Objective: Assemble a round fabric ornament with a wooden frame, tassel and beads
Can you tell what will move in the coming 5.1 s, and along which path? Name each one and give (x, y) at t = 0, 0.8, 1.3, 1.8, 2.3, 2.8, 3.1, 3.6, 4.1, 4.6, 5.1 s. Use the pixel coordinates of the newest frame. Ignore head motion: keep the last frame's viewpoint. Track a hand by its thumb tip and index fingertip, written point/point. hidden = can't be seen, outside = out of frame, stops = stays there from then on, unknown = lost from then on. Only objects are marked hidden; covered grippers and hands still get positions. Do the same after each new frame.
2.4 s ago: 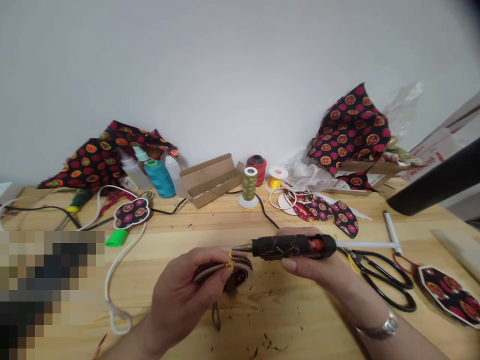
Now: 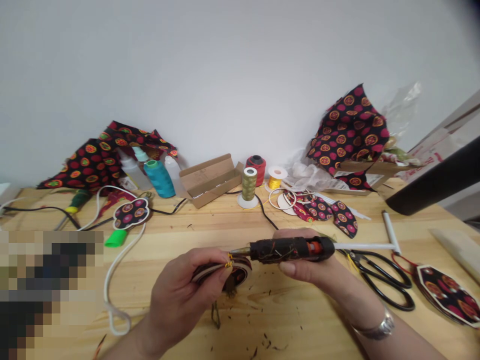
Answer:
round fabric ornament with tassel: (225, 273) (226, 274) (224, 271) (224, 270) (222, 278) (219, 291) (225, 293) (231, 302) stops
black hot glue gun: (290, 249) (290, 250) (293, 246) (298, 239) (264, 244) (249, 235) (249, 227) stops
left hand: (221, 268)/(226, 262) (227, 272)/(224, 249) (227, 266)/(219, 243) (230, 261)/(219, 246) (228, 259)/(214, 243) (227, 268)/(214, 256) (226, 263)/(215, 254) (236, 269)/(223, 259) stops
right hand: (279, 269)/(292, 269) (277, 272)/(291, 269) (282, 265)/(292, 264) (281, 253)/(294, 256) (275, 256)/(268, 244) (260, 238)/(247, 226) (250, 247)/(241, 244) (250, 254)/(242, 256) (248, 254)/(244, 260) (250, 256)/(244, 264) (248, 258)/(244, 267)

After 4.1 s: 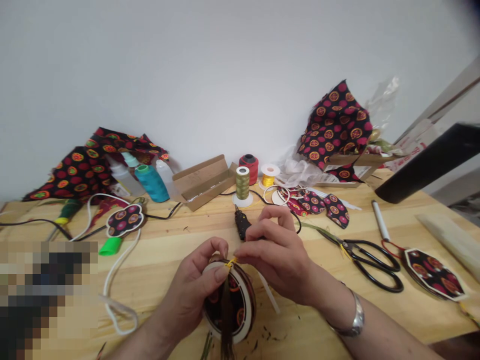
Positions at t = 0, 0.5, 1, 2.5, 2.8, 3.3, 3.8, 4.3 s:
left hand: (232, 267)/(220, 259) (231, 268)/(221, 259) (233, 268)/(221, 261) (236, 266)/(228, 265) (232, 263)/(224, 262) (232, 268)/(226, 266) (233, 270)/(227, 268) (237, 270)/(230, 270)
right hand: (242, 251)/(238, 257) (244, 253)/(239, 261) (242, 255)/(239, 264) (249, 257)/(242, 263) (247, 246)/(243, 252) (242, 253)/(239, 259) (242, 255)/(240, 266) (244, 254)/(242, 266)

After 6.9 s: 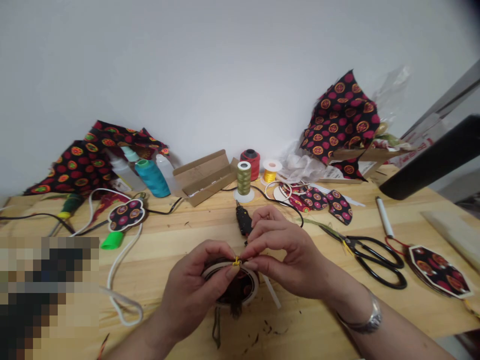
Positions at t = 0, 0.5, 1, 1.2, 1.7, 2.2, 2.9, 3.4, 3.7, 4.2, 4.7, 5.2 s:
left hand: (236, 265)/(231, 262) (233, 265)/(233, 259) (234, 264)/(231, 260) (233, 263)/(230, 256) (233, 263)/(231, 258) (233, 264)/(233, 258) (234, 268)/(237, 262) (236, 271)/(236, 258) (236, 271)/(243, 265) (230, 254)/(223, 251) (232, 254)/(226, 253) (234, 258)/(229, 255)
right hand: (244, 266)/(242, 266) (241, 262)/(243, 264) (245, 250)/(245, 257) (242, 257)/(242, 262) (243, 256)/(240, 259) (243, 258)/(241, 258) (243, 253)/(247, 264) (244, 255)/(252, 267) (244, 255)/(257, 268) (250, 241)/(246, 244) (255, 244)/(245, 252) (252, 250)/(245, 254)

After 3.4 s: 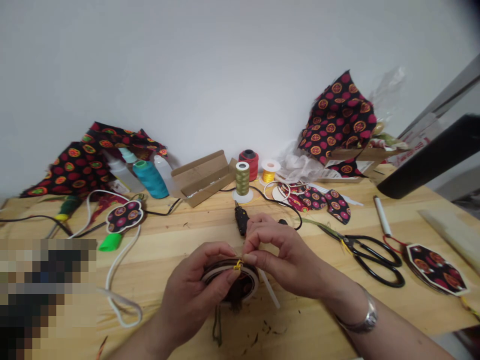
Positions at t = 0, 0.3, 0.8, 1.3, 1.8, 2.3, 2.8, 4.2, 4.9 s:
left hand: (235, 271)/(235, 258) (235, 272)/(241, 266) (228, 254)/(222, 251) (230, 255)/(225, 253) (232, 259)/(228, 255) (235, 262)/(234, 259) (235, 264)/(238, 262) (235, 268)/(240, 265) (236, 270)/(243, 266)
right hand: (243, 255)/(251, 267) (242, 256)/(256, 268) (248, 241)/(244, 244) (253, 245)/(244, 252) (251, 251)/(243, 254) (250, 248)/(245, 258) (250, 254)/(247, 258) (249, 256)/(249, 261) (249, 256)/(246, 264)

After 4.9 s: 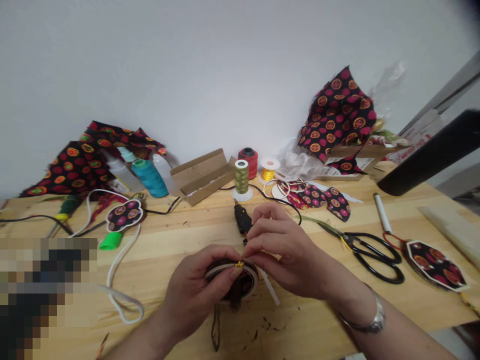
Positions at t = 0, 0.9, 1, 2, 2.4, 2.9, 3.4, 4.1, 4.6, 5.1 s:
round fabric ornament with tassel: (231, 282) (233, 283) (232, 282) (229, 279) (230, 280) (231, 282) (231, 280) (227, 273) (224, 271) (226, 275)
left hand: (235, 267)/(242, 263) (238, 270)/(246, 265) (235, 267)/(243, 263) (231, 261)/(237, 258) (232, 261)/(236, 258) (235, 264)/(240, 262) (234, 264)/(236, 260) (231, 249)/(227, 240) (230, 243)/(231, 241) (234, 245)/(240, 243)
right hand: (248, 253)/(245, 261) (249, 252)/(258, 251) (248, 252)/(259, 251) (246, 250)/(260, 255) (246, 251)/(260, 254) (245, 251)/(258, 258) (246, 237)/(247, 244) (243, 256)/(235, 253) (234, 274)/(223, 274) (239, 259)/(232, 269)

